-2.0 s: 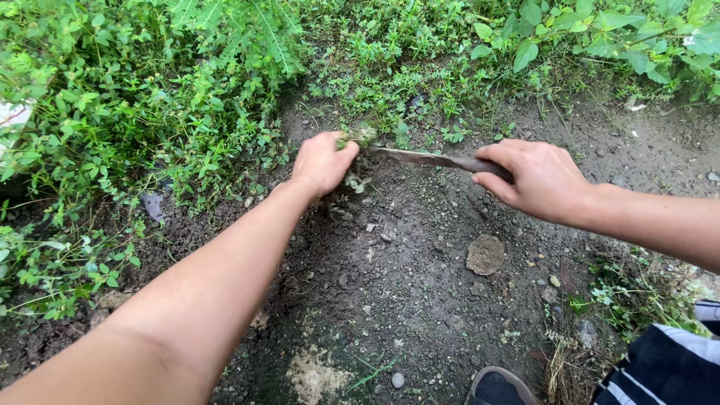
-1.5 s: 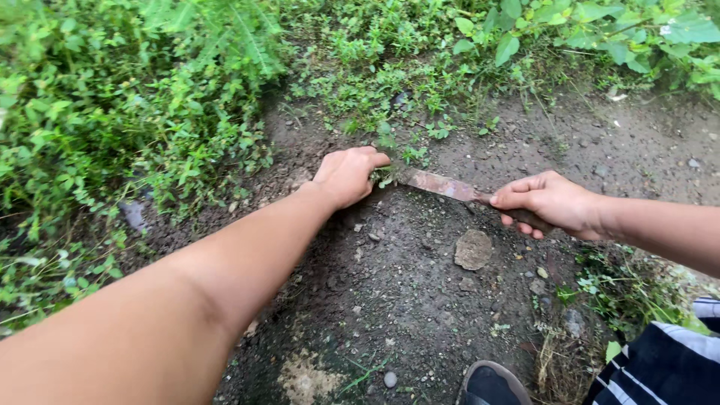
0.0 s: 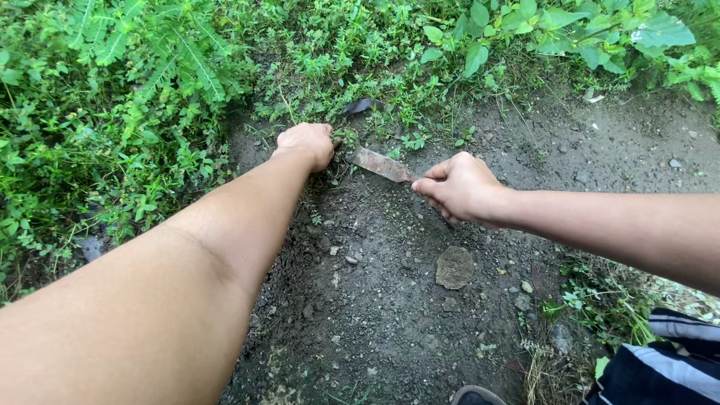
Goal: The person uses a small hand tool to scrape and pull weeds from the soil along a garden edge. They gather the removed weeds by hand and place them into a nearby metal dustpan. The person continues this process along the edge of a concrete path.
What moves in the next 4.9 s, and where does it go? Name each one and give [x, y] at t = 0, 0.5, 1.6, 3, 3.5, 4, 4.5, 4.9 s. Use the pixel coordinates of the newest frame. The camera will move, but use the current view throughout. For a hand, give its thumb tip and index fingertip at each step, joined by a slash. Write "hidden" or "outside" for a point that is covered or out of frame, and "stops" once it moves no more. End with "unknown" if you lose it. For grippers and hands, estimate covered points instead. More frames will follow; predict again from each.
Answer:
rusty metal weeding blade: [407, 177] [412, 173] [451, 198] [463, 196] [475, 213] [489, 205] [481, 199] [463, 206]
large bunch of pulled weeds: [342, 139] [330, 144] [305, 184] [316, 174] [362, 185] [412, 185] [395, 178] [372, 155]
left hand: [321, 148]/[328, 140] [330, 142]/[317, 128] [297, 191]/[311, 173] [321, 179]/[309, 167] [358, 194]/[350, 189] [396, 179]/[397, 162] [393, 184]/[385, 174] [370, 157]/[370, 157]
right hand: [416, 187]/[422, 199] [424, 184]/[429, 177] [472, 204]/[473, 209] [485, 199]/[479, 207] [496, 216]/[492, 230] [502, 210]/[510, 227] [498, 205]/[499, 218] [478, 210]/[479, 224]

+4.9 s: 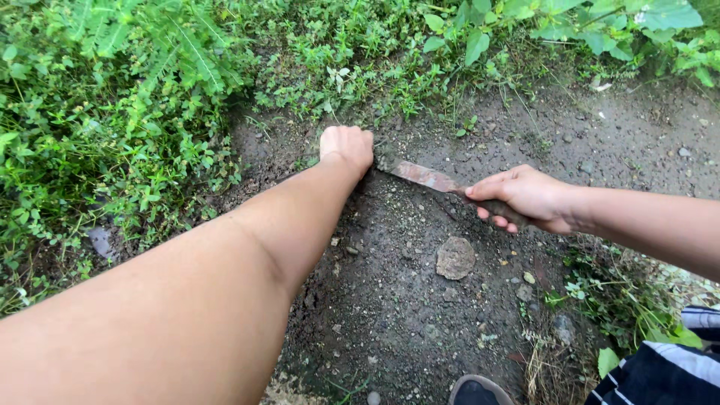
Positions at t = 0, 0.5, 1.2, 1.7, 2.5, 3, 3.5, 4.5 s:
rusty metal weeding blade: [454, 189] [416, 149] [274, 196] [287, 191] [244, 210] [263, 223] [279, 194] [294, 194]
large bunch of pulled weeds: [365, 141] [337, 113] outside [221, 215] [191, 190] [77, 213] [179, 246] [199, 216]
left hand: [364, 143]/[364, 144] [336, 114]/[329, 115] outside [195, 216]/[218, 188] [178, 200]/[184, 189] [70, 228]/[62, 198] [220, 299]/[216, 240] [221, 230]/[225, 226]
right hand: [469, 193]/[470, 206] [432, 163]/[438, 161] [293, 202]/[289, 188] [304, 188]/[303, 193] [259, 222]/[254, 205] [274, 219]/[280, 225] [293, 191]/[297, 194] [309, 195]/[311, 193]

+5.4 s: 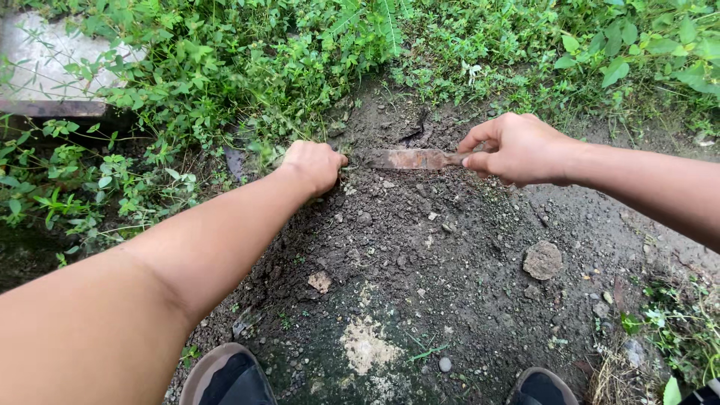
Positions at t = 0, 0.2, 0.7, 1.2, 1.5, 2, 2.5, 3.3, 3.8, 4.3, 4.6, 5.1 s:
rusty metal weeding blade: [443, 160] [442, 160] [419, 166] [394, 189] [387, 203] [396, 201] [402, 182] [355, 171] [377, 175] [380, 175] [366, 185] [342, 195]
large bunch of pulled weeds: [340, 160] [323, 146] [277, 130] [303, 162] [304, 158] [288, 159] [292, 157] [290, 152] [286, 161] [281, 170] [278, 165] [275, 163]
left hand: [333, 166]/[346, 162] [316, 158]/[322, 149] [253, 130]/[284, 116] [295, 157]/[286, 151] [299, 161]/[285, 154] [276, 149]/[289, 145] [279, 153]/[287, 142] [275, 151]/[281, 146] [274, 153]/[278, 146] [289, 177]/[266, 156] [281, 169]/[283, 149] [282, 165]/[281, 145]
right hand: [463, 164]/[462, 156] [464, 162]/[460, 163] [440, 168]/[438, 170] [413, 191]/[401, 193] [402, 209]/[397, 210] [414, 204]/[407, 209] [421, 189]/[413, 192] [367, 183]/[367, 177] [387, 178]/[382, 183] [394, 175]/[390, 185] [379, 187]/[379, 200] [351, 201]/[346, 210]

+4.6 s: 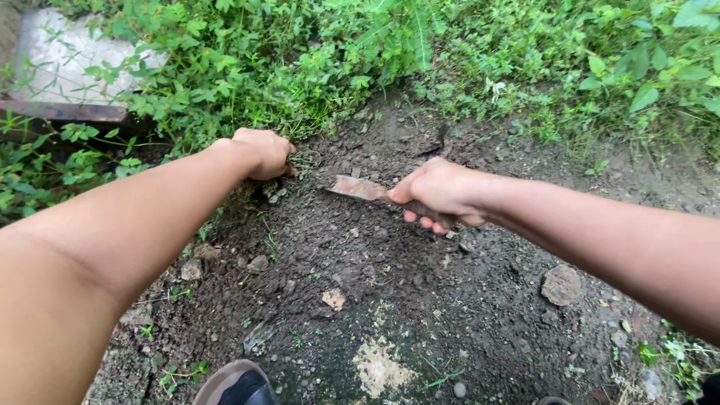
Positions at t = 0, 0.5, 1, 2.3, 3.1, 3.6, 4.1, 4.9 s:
rusty metal weeding blade: [385, 194] [359, 203] [370, 201] [375, 205] [350, 192] [427, 171] [431, 198] [399, 214]
large bunch of pulled weeds: [290, 169] [287, 167] [290, 166] [280, 156] [278, 154] [281, 137] [323, 187] [268, 158]
left hand: [294, 173]/[295, 153] [295, 169]/[294, 148] [296, 165]/[291, 148] [273, 165]/[264, 151] [278, 152]/[270, 138] [298, 107]/[310, 112] [326, 188]/[302, 170] [266, 133]/[256, 127]
right hand: [398, 195]/[397, 209] [369, 210]/[362, 217] [375, 214]/[375, 205] [390, 208]/[382, 213] [359, 208]/[356, 198] [453, 193]/[449, 171] [453, 205]/[452, 215] [426, 228]/[422, 214]

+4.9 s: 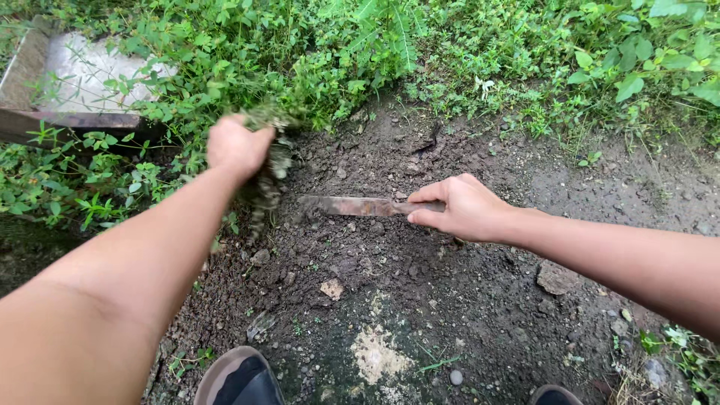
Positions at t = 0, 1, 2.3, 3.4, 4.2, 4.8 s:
rusty metal weeding blade: [391, 207] [424, 194] [427, 195] [570, 192] outside [475, 174]
large bunch of pulled weeds: [270, 158] [281, 163] [284, 182] [440, 188] outside [623, 345]
left hand: [267, 133]/[259, 129] [270, 161]/[287, 140] [271, 185]/[274, 159] [472, 145]/[433, 158] outside [330, 169]/[306, 154]
right hand: [416, 220]/[414, 208] [434, 205]/[432, 210] [439, 207]/[436, 209] [589, 206]/[583, 221] outside [497, 183]/[490, 187]

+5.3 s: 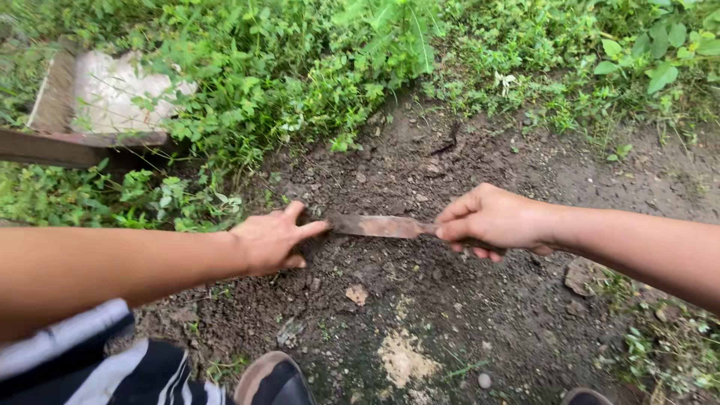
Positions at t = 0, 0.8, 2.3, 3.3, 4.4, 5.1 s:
rusty metal weeding blade: [416, 228] [377, 226] [330, 228] [353, 223] [372, 223] [374, 226]
small handful of weeds: hidden [287, 213] [259, 213] [222, 171] [300, 196] [304, 206]
left hand: [298, 264]/[315, 226] [289, 230]/[283, 218] [257, 219]/[240, 229] [221, 183]/[204, 154] [309, 187]/[301, 190] [313, 217]/[290, 214]
right hand: [439, 233]/[436, 243] [400, 234]/[397, 236] [347, 245]/[343, 230] [370, 234]/[364, 226] [386, 232]/[381, 217] [388, 239]/[387, 226]

